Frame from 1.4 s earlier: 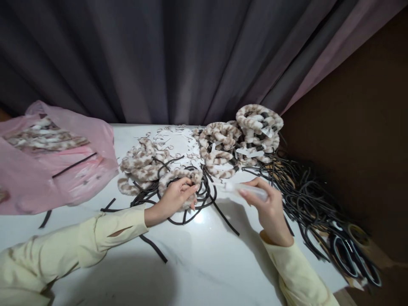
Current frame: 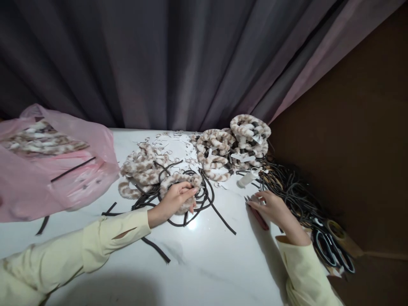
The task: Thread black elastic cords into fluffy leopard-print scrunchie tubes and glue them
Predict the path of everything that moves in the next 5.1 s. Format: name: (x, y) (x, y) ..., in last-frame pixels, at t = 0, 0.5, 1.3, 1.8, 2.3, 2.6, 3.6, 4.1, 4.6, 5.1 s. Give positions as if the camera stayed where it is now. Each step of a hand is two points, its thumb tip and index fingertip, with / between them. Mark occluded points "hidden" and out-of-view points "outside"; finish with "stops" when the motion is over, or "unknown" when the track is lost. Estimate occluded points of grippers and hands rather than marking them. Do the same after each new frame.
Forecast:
pink utility knife: (258, 214) (252, 208) (219, 196) (220, 199) (220, 198) (217, 200) (219, 196) stops
fluffy leopard-print scrunchie ring: (181, 187) (180, 186) (187, 186) (188, 189) stops
left hand: (201, 189)/(195, 194) (200, 186)/(194, 191) (199, 173)/(199, 181) (200, 176)/(201, 184) (203, 178)/(204, 181) (202, 178)/(202, 184) (199, 174)/(198, 191) stops
right hand: (250, 199)/(255, 198) (255, 209)/(251, 210) (212, 199)/(214, 201) (210, 205)/(211, 203) (212, 202)/(212, 202) (212, 203)/(211, 197) (209, 197)/(207, 198) (212, 197)/(212, 197) stops

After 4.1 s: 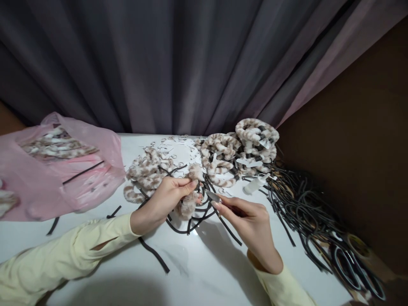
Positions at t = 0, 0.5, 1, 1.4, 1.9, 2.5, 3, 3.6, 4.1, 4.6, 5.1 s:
pink utility knife: (226, 205) (223, 207) (224, 208) (222, 208) (208, 204) (208, 202) (206, 204) (207, 201) (212, 203) (213, 205) (206, 200)
right hand: (215, 205)/(215, 204) (215, 207)/(213, 204) (215, 207)/(214, 204) (214, 208)/(214, 204) (209, 210)/(208, 199) (208, 207)/(206, 199) (206, 207)/(206, 209) (204, 203)/(201, 203) (207, 202)/(208, 208) (207, 203)/(210, 212) (202, 201)/(200, 204)

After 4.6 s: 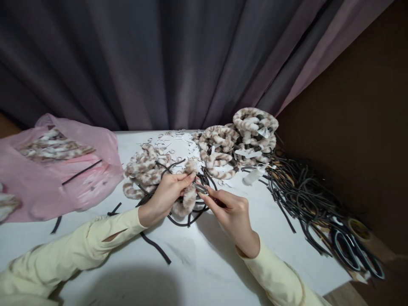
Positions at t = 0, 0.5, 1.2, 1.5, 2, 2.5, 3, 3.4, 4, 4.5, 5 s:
left hand: (199, 174)/(198, 186) (198, 174)/(197, 183) (198, 172)/(195, 181) (198, 174)/(199, 181) (198, 173)/(199, 183) (199, 173)/(198, 184) (198, 173)/(198, 184) (197, 175)/(196, 183) (195, 173)/(196, 179) (197, 175)/(198, 183) (199, 172)/(200, 178)
right hand: (205, 195)/(208, 204) (200, 193)/(199, 196) (205, 193)/(211, 205) (203, 195)/(210, 206) (204, 195)/(208, 204) (204, 196)/(206, 202) (204, 195)/(206, 201) (202, 197)/(200, 197) (202, 197)/(200, 194) (201, 193)/(200, 192) (203, 190)/(202, 190)

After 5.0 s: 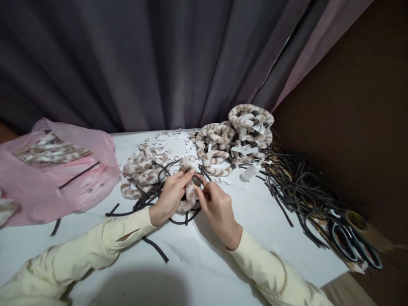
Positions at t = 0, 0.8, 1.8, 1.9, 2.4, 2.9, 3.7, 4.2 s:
pink utility knife: (203, 188) (238, 184) (251, 196) (253, 198) (260, 206) stops
fluffy leopard-print scrunchie ring: (188, 189) (186, 185) (157, 211) (156, 210) (149, 217) (124, 205) (174, 205) (175, 201)
long black elastic cord: (180, 224) (180, 224) (180, 224) (180, 224) (177, 225) (166, 262) (181, 234) (180, 234)
left hand: (195, 170)/(196, 176) (190, 176)/(197, 184) (125, 223)/(146, 216) (130, 223)/(145, 219) (140, 224)/(136, 238) (126, 209)/(140, 195) (193, 177)/(195, 181) (195, 172)/(199, 188)
right hand: (199, 187)/(198, 188) (227, 181)/(235, 177) (250, 196)/(254, 199) (225, 200)/(224, 201) (196, 199)/(190, 204) (243, 155)/(239, 157) (202, 177)/(196, 184) unknown

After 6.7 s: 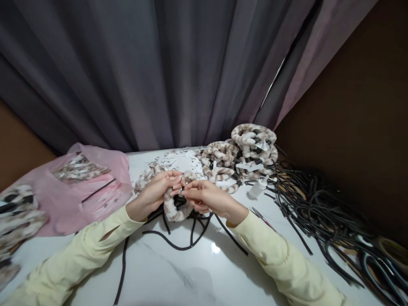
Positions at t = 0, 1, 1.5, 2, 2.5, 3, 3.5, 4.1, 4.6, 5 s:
fluffy leopard-print scrunchie ring: (179, 201) (186, 206) (189, 204) (186, 203) (187, 200) (180, 200) (181, 187) (184, 186) stops
left hand: (184, 181)/(182, 177) (184, 194)/(189, 194) (186, 197)/(196, 194) (184, 189)/(189, 192) (189, 192)/(185, 191) (187, 174)/(180, 181) (183, 166)/(173, 176) (187, 170)/(178, 181) (180, 182)/(182, 188) (183, 184)/(185, 185)
right hand: (181, 192)/(185, 195) (196, 181)/(202, 190) (192, 184)/(193, 189) (191, 196)/(192, 195) (192, 191)/(193, 197) (193, 186)/(186, 184) (181, 197)/(177, 179) (178, 188)/(177, 189) (183, 192)/(192, 205) (191, 202)/(194, 214)

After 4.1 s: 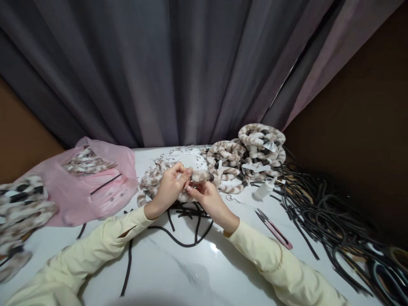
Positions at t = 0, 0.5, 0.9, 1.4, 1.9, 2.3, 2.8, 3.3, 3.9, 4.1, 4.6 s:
fluffy leopard-print scrunchie ring: (191, 184) (192, 184) (193, 185) (192, 190) (191, 207) (193, 198) (194, 197) (190, 194) (188, 189) (189, 190) (189, 203)
left hand: (195, 168)/(185, 178) (187, 180)/(189, 186) (190, 182)/(192, 184) (191, 175)/(196, 179) (196, 180)/(193, 191) (195, 183)/(196, 182) (195, 184)/(198, 188) (192, 167)/(186, 178) (188, 173)/(192, 175) (189, 174)/(192, 177) (194, 180)/(194, 187)
right hand: (185, 186)/(184, 186) (190, 190)/(199, 204) (198, 200)/(201, 213) (207, 196)/(198, 202) (209, 182)/(207, 192) (206, 180)/(207, 191) (202, 179)/(196, 178) (192, 192)/(191, 194) (191, 190)/(195, 201) (195, 193)/(199, 204) (210, 183)/(208, 189)

